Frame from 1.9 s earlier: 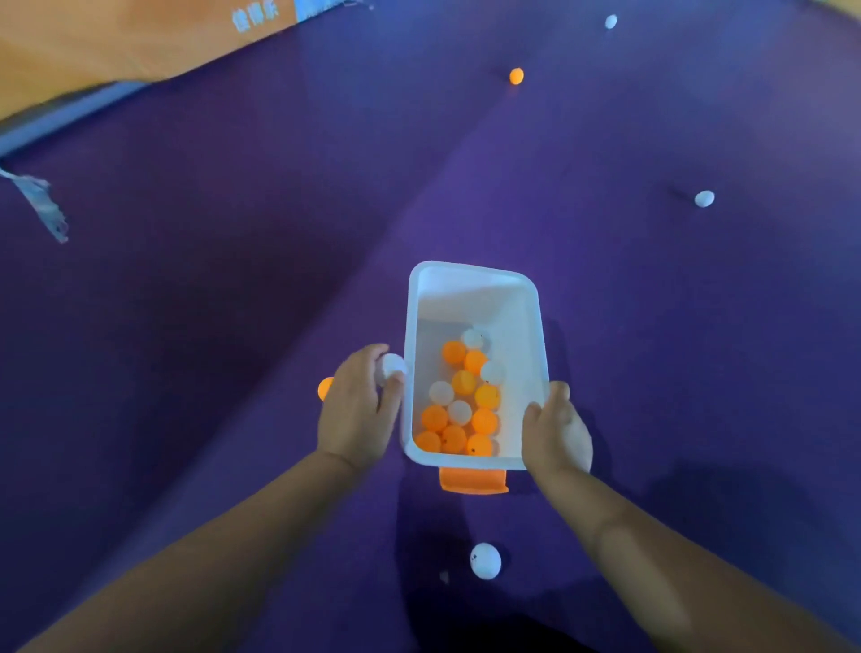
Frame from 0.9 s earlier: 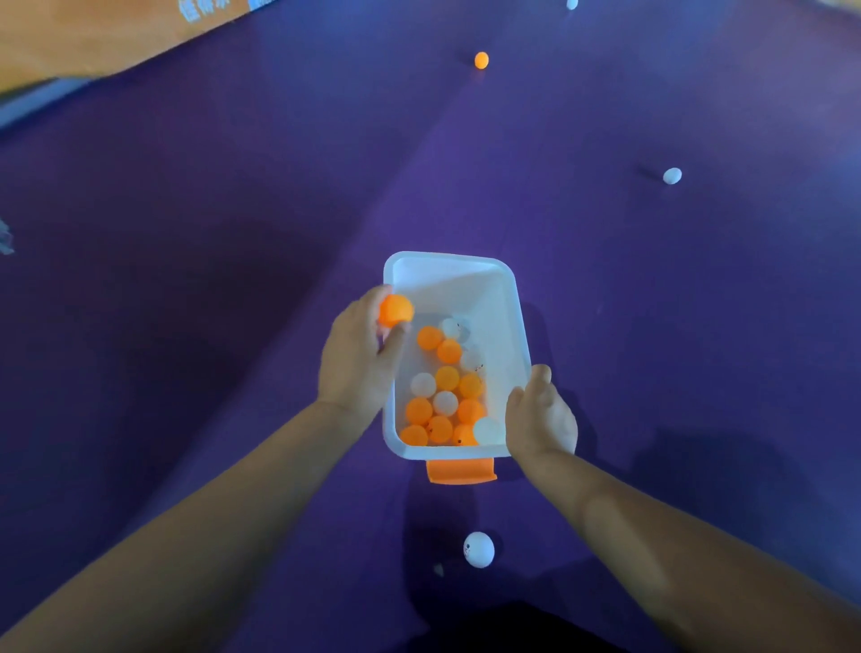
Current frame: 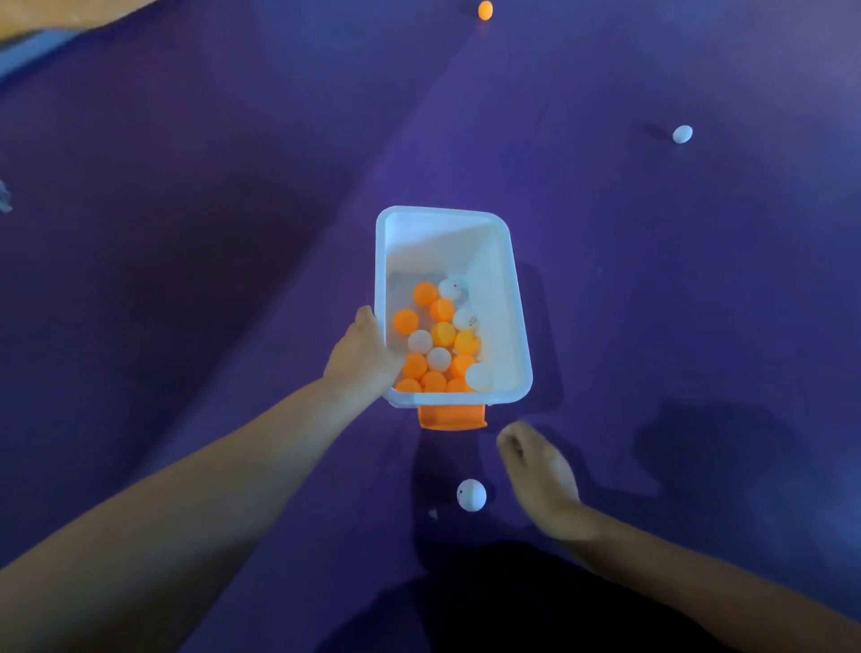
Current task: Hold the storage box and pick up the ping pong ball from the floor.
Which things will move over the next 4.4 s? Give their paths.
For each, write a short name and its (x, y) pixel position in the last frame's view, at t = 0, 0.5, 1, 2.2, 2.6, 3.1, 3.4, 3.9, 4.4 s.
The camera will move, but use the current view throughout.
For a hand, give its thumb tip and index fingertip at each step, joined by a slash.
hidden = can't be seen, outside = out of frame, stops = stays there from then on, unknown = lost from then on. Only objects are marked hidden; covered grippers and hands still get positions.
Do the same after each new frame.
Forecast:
white storage box with orange latches: (451, 307) (450, 305) (431, 287) hidden hidden hidden outside outside outside
white ping pong ball: (479, 377) (478, 375) (462, 350) hidden hidden hidden hidden outside outside
orange ping pong ball: (405, 322) (419, 315) (398, 288) hidden hidden hidden outside outside outside
white ping pong ball: (471, 495) (515, 438) (421, 344) hidden hidden hidden hidden outside outside
left hand: (396, 344)/(379, 328) (389, 328)/(378, 334) (370, 319)/(366, 327) unknown
right hand: (504, 439)/(505, 453) (506, 445)/(513, 415) (495, 310)/(487, 286) unknown

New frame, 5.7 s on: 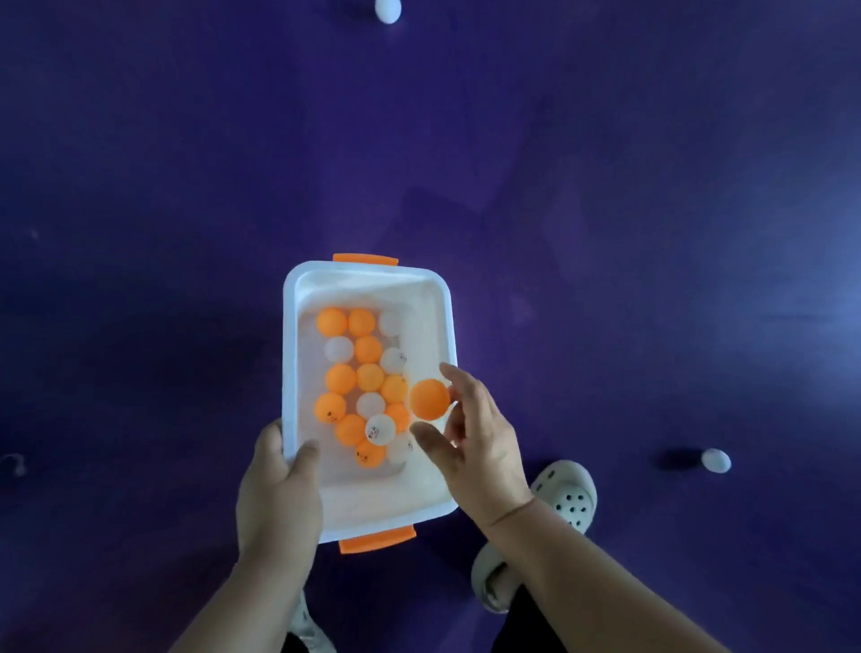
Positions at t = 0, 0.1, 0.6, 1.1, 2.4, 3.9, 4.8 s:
white storage box with orange latches: (370, 400) (435, 381) (639, 384) (663, 405) outside outside hidden
white ping pong ball: (400, 448) (458, 434) (643, 438) (668, 459) outside outside hidden
orange ping pong ball: (332, 322) (402, 301) (633, 316) (660, 334) outside outside hidden
white ping pong ball: (381, 429) (441, 414) (633, 417) (658, 436) outside outside hidden
orange ping pong ball: (429, 399) (447, 385) (637, 324) (691, 356) outside outside hidden
white ping pong ball: (716, 460) (716, 460) (717, 463) (720, 441) outside outside hidden
white ping pong ball: (387, 9) (387, 9) (387, 9) (387, 9) (387, 9) outside hidden
left hand: (310, 434)/(311, 419) (372, 413)/(373, 398) (585, 395)/(584, 387) (616, 412)/(614, 404) outside outside unknown
right hand: (413, 420)/(444, 368) (494, 409)/(518, 365) (720, 475)/(723, 452) (752, 453)/(761, 424) outside outside unknown

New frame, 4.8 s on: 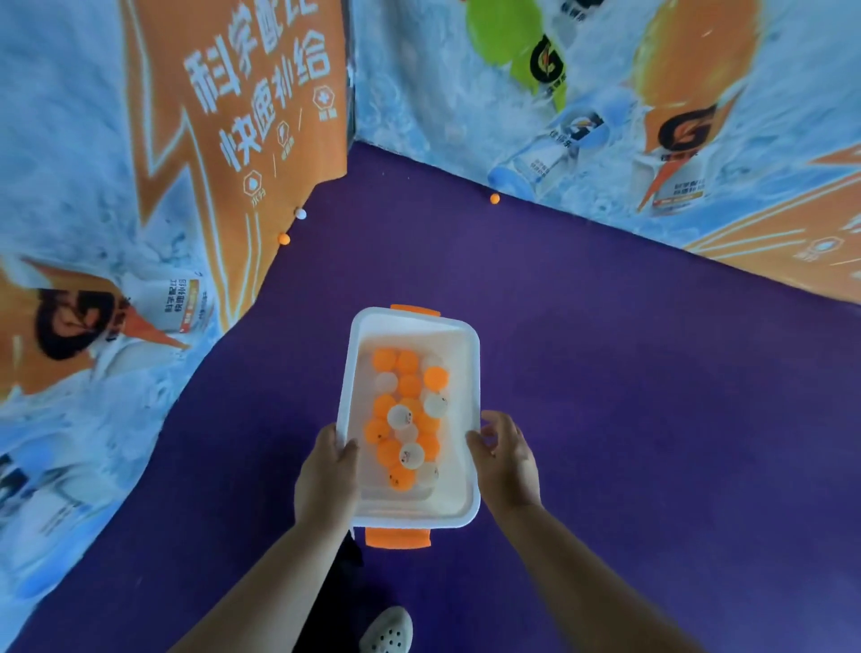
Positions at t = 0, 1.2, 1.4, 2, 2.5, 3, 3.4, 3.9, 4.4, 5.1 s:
white storage box with orange latches: (409, 417) (418, 103) (419, 96) (383, 170) (365, 187) (364, 188) (374, 188) (387, 188) (394, 184) (425, 188)
white ping pong ball: (426, 475) (429, 129) (428, 115) hidden hidden hidden hidden hidden hidden hidden
white ping pong ball: (412, 455) (419, 120) (420, 108) hidden hidden hidden hidden hidden hidden hidden
orange ping pong ball: (436, 378) (438, 83) (434, 77) hidden hidden hidden hidden hidden hidden hidden
white ping pong ball: (436, 404) (438, 97) (436, 89) hidden hidden hidden hidden hidden hidden hidden
white ping pong ball: (400, 417) (415, 67) (415, 62) hidden hidden hidden hidden hidden hidden hidden
orange ping pong ball: (284, 240) (284, 240) (284, 240) (284, 240) (280, 239) (309, 221) (369, 214) (377, 225) (379, 220) (406, 219)
white ping pong ball: (300, 214) (300, 214) (300, 214) (300, 214) (300, 214) (299, 209) (318, 200) (342, 189) (382, 215) (408, 212)
left hand: (351, 437)/(353, 448) (375, 98)/(377, 104) (381, 94)/(382, 95) (316, 177)/(318, 181) (291, 246)/(296, 238) (316, 213)/(313, 203) (318, 188)/(315, 182) (343, 181)/(341, 179) (375, 182)/(373, 180) (407, 178)/(406, 178)
right hand: (473, 430)/(481, 413) (449, 115)/(456, 114) (449, 105)/(454, 106) (402, 176)/(405, 178) (383, 186)/(385, 189) (380, 185)/(383, 187) (391, 186)/(393, 186) (403, 186)/(405, 188) (413, 185)/(415, 188) (474, 194)/(480, 190)

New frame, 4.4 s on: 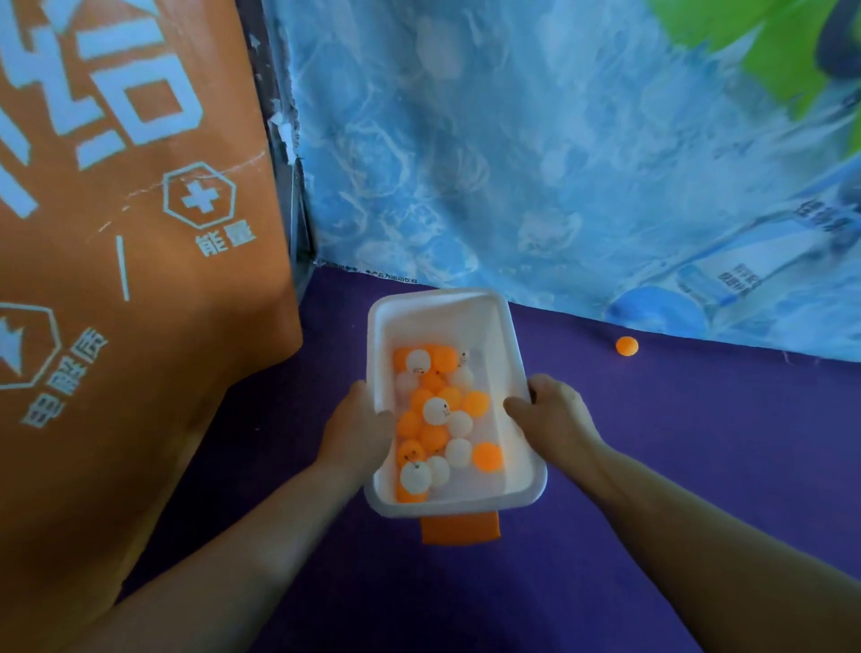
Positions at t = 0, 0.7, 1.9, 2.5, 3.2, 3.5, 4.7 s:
white storage box with orange latches: (451, 404) (512, 370) outside hidden hidden hidden hidden
orange ping pong ball: (409, 490) (471, 425) outside hidden hidden hidden hidden
white ping pong ball: (416, 477) (474, 412) outside hidden hidden hidden hidden
orange ping pong ball: (627, 346) (623, 348) outside hidden hidden hidden hidden
left hand: (391, 409)/(382, 400) (460, 351)/(459, 350) outside unknown
right hand: (510, 401)/(516, 405) (615, 351)/(617, 337) outside unknown

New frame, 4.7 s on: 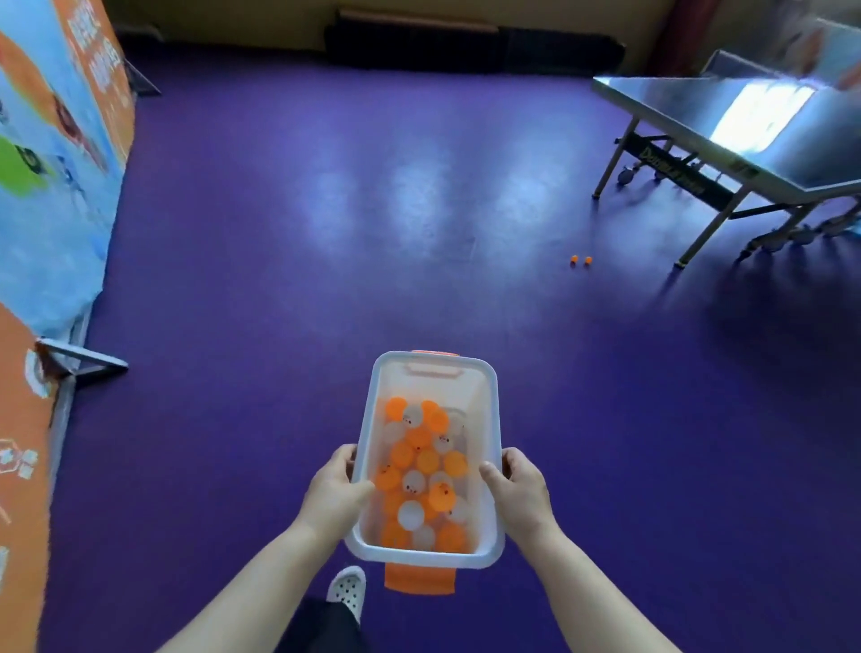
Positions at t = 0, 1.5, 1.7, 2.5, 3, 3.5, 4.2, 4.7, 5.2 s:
white storage box with orange latches: (429, 458) (613, 181) (640, 170) (675, 148) (654, 142) (613, 171) hidden hidden (560, 213)
white ping pong ball: (410, 514) (597, 190) (622, 176) (668, 156) (649, 148) (618, 176) hidden hidden (566, 218)
orange ping pong ball: (441, 498) (610, 194) (635, 180) (679, 156) (658, 147) (619, 174) hidden hidden (566, 216)
left hand: (373, 484)/(378, 456) (591, 177)/(591, 177) (619, 163)/(619, 162) (657, 144)/(656, 146) (639, 141)/(640, 142) (610, 169)/(605, 172) unknown
right hand: (481, 458)/(483, 471) (636, 188)/(634, 191) (661, 177)/(658, 181) (692, 152)/(692, 154) (678, 149)/(677, 150) (646, 180)/(642, 181) unknown

